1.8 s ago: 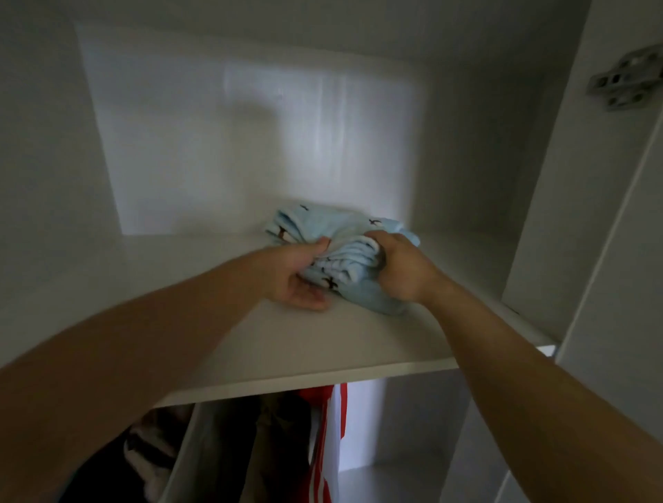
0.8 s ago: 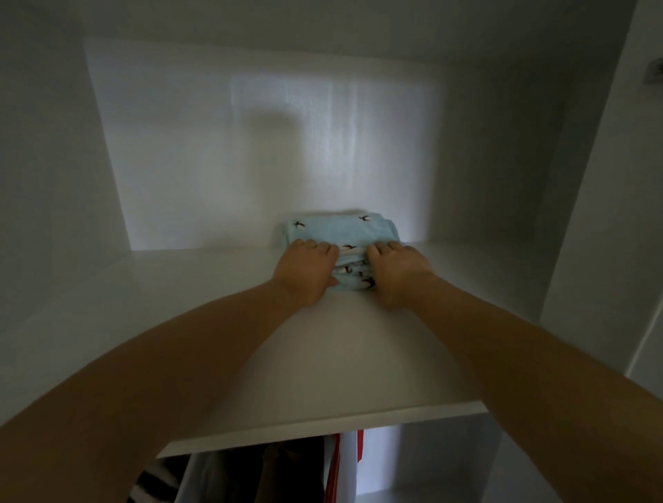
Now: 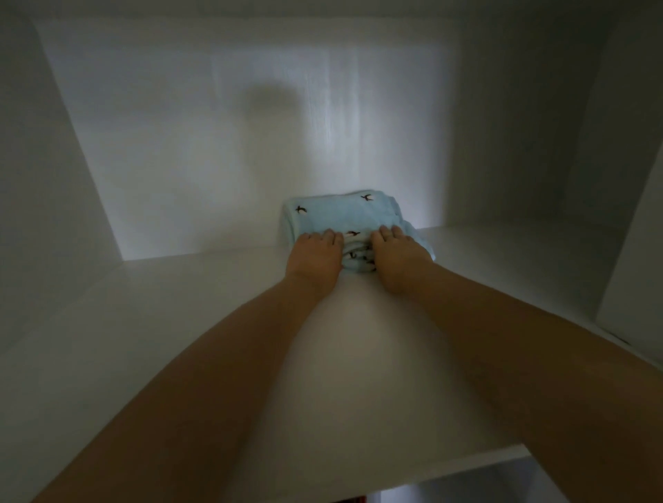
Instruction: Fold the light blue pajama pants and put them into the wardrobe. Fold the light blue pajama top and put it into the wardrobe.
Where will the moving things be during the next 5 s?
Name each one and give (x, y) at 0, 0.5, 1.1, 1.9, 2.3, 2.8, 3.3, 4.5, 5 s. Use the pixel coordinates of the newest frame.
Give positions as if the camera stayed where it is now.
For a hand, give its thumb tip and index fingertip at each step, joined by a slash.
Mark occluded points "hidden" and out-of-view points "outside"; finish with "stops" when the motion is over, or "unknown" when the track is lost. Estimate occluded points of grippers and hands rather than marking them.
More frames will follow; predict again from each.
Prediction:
light blue pajama pants: (350, 227) (369, 231) (420, 283) hidden hidden hidden hidden hidden hidden
left hand: (337, 259)/(335, 231) (357, 240)/(344, 196) (539, 360)/(477, 266) unknown
right hand: (377, 258)/(377, 235) (411, 235)/(411, 226) (575, 337)/(562, 273) unknown

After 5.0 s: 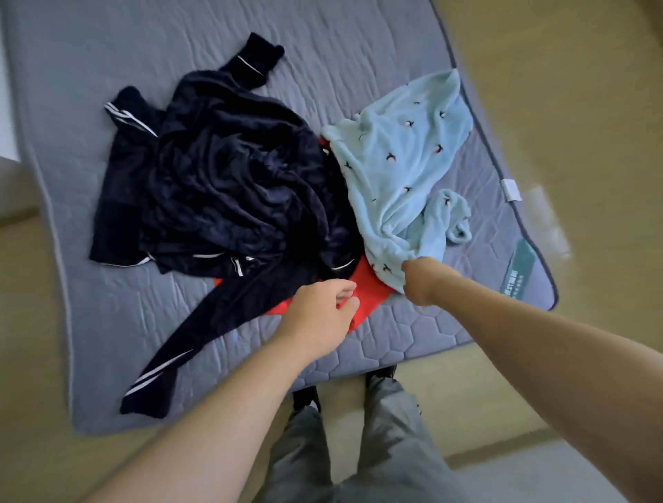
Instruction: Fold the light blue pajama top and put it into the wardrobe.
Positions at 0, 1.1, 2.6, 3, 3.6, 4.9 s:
light blue pajama top: (400, 174) (390, 205) (251, 175) (224, 185) (299, 146) (315, 192)
left hand: (355, 296)/(355, 281) (282, 305)/(295, 289) outside unknown
right hand: (405, 287)/(408, 270) (378, 179)/(360, 189) unknown

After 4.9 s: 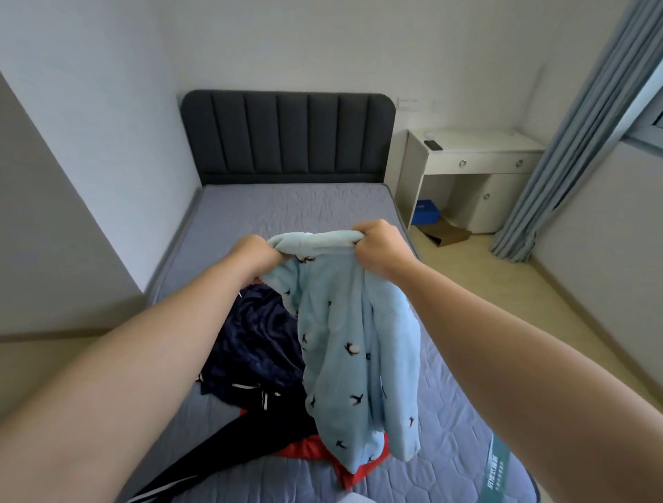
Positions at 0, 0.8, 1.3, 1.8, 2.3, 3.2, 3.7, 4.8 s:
light blue pajama top: (350, 337) (356, 310) (346, 299) (327, 326) (307, 309) (305, 296) (302, 287) (283, 324)
left hand: (289, 254)/(272, 261) (366, 227)/(374, 210) (318, 195)/(292, 211) (321, 211)/(323, 220) (309, 190)/(314, 196) (243, 241)/(237, 250) (242, 225)/(225, 241) (182, 282)/(191, 284)
right hand: (365, 246)/(347, 249) (377, 258)/(381, 233) (374, 234)/(364, 231) (367, 243)/(346, 237) (353, 261)/(374, 260) (370, 264)/(358, 253) (367, 234)/(375, 241) (364, 294)/(372, 264)

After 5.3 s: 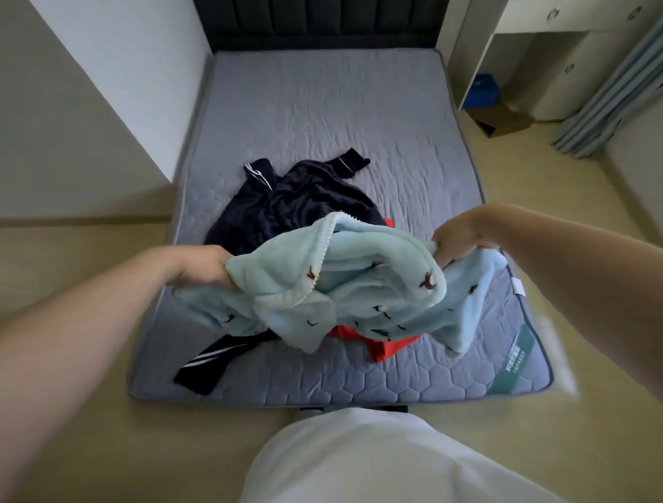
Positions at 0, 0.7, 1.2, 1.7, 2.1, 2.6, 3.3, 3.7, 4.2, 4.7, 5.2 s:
light blue pajama top: (337, 290) (316, 297) (319, 296) (328, 297) (350, 297) (353, 291) (354, 271) (349, 285) (331, 290) (326, 292) (342, 297)
left hand: (242, 299)/(241, 296) (268, 259)/(262, 259) (275, 252)/(270, 236) (357, 286)/(362, 278) (364, 245)/(371, 231) (365, 229)/(366, 223) (397, 266)/(392, 260) (384, 249)/(385, 265) (367, 291)/(366, 291) (347, 309)/(351, 303) (374, 244)/(361, 248)
right hand: (426, 286)/(437, 280) (365, 249)/(380, 243) (356, 241)/(370, 229) (382, 283)/(392, 287) (410, 257)/(411, 262) (442, 273)/(444, 270) (431, 249)/(448, 236) (386, 308)/(381, 310) (390, 263)/(390, 273) (358, 259)/(359, 250) (394, 272)/(394, 286)

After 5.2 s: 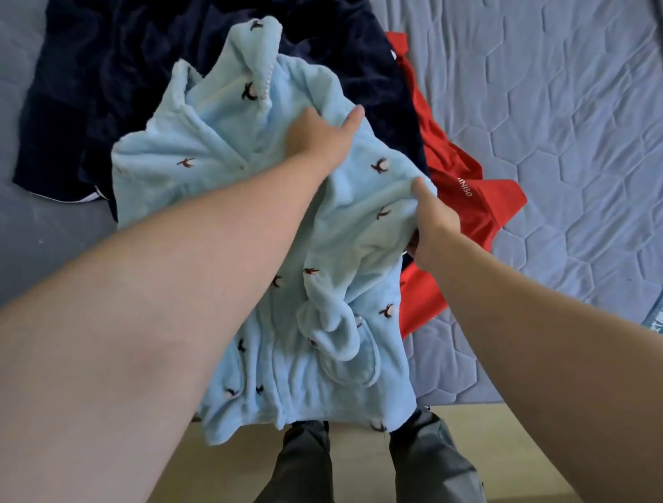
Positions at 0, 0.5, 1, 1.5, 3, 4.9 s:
light blue pajama top: (295, 249) (289, 234) (269, 229) (262, 241) (261, 261) (210, 266)
left hand: (358, 107)/(328, 123) (330, 57)/(319, 55) (356, 215)/(315, 216) (279, 299)/(294, 304) (299, 392)/(299, 398) (155, 265)/(148, 265)
right hand: (412, 178)/(412, 207) (403, 165)/(386, 176) (399, 179)/(395, 187) (375, 222)/(380, 220) (353, 372)/(356, 381) (127, 377)/(126, 391)

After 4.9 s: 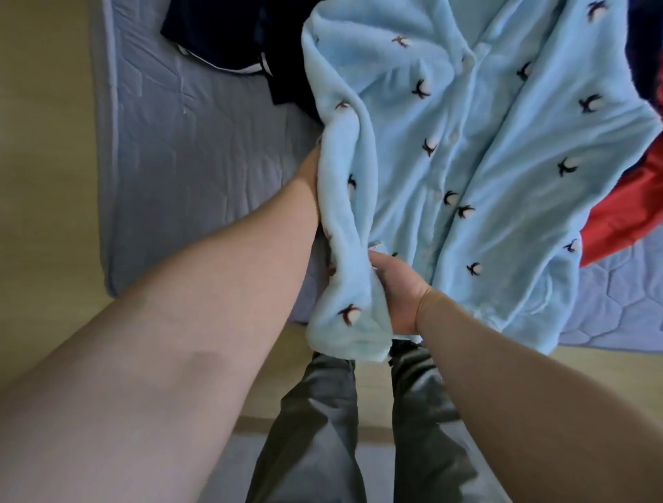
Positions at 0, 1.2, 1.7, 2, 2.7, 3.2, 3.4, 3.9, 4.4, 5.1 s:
light blue pajama top: (456, 156) (449, 213) (452, 154) (447, 153) (451, 127) (444, 144) (443, 147) (447, 152) stops
left hand: (355, 153)/(354, 150) (389, 155)/(394, 162) (349, 134)/(364, 136) (326, 123)/(350, 127) (339, 146)/(341, 155) (347, 159)/(350, 178) (370, 192)/(374, 213) (399, 255)/(393, 251) (392, 261)/(393, 264) (377, 271)/(371, 278)
right hand: (343, 259)/(325, 275) (357, 75)/(353, 37) (414, 80)/(409, 77) (372, 33)/(390, 63) (363, 87)/(386, 87) (383, 168)/(375, 180) (389, 166)/(385, 188) (382, 207)/(389, 223) (407, 239)/(406, 249) (416, 284)/(426, 286)

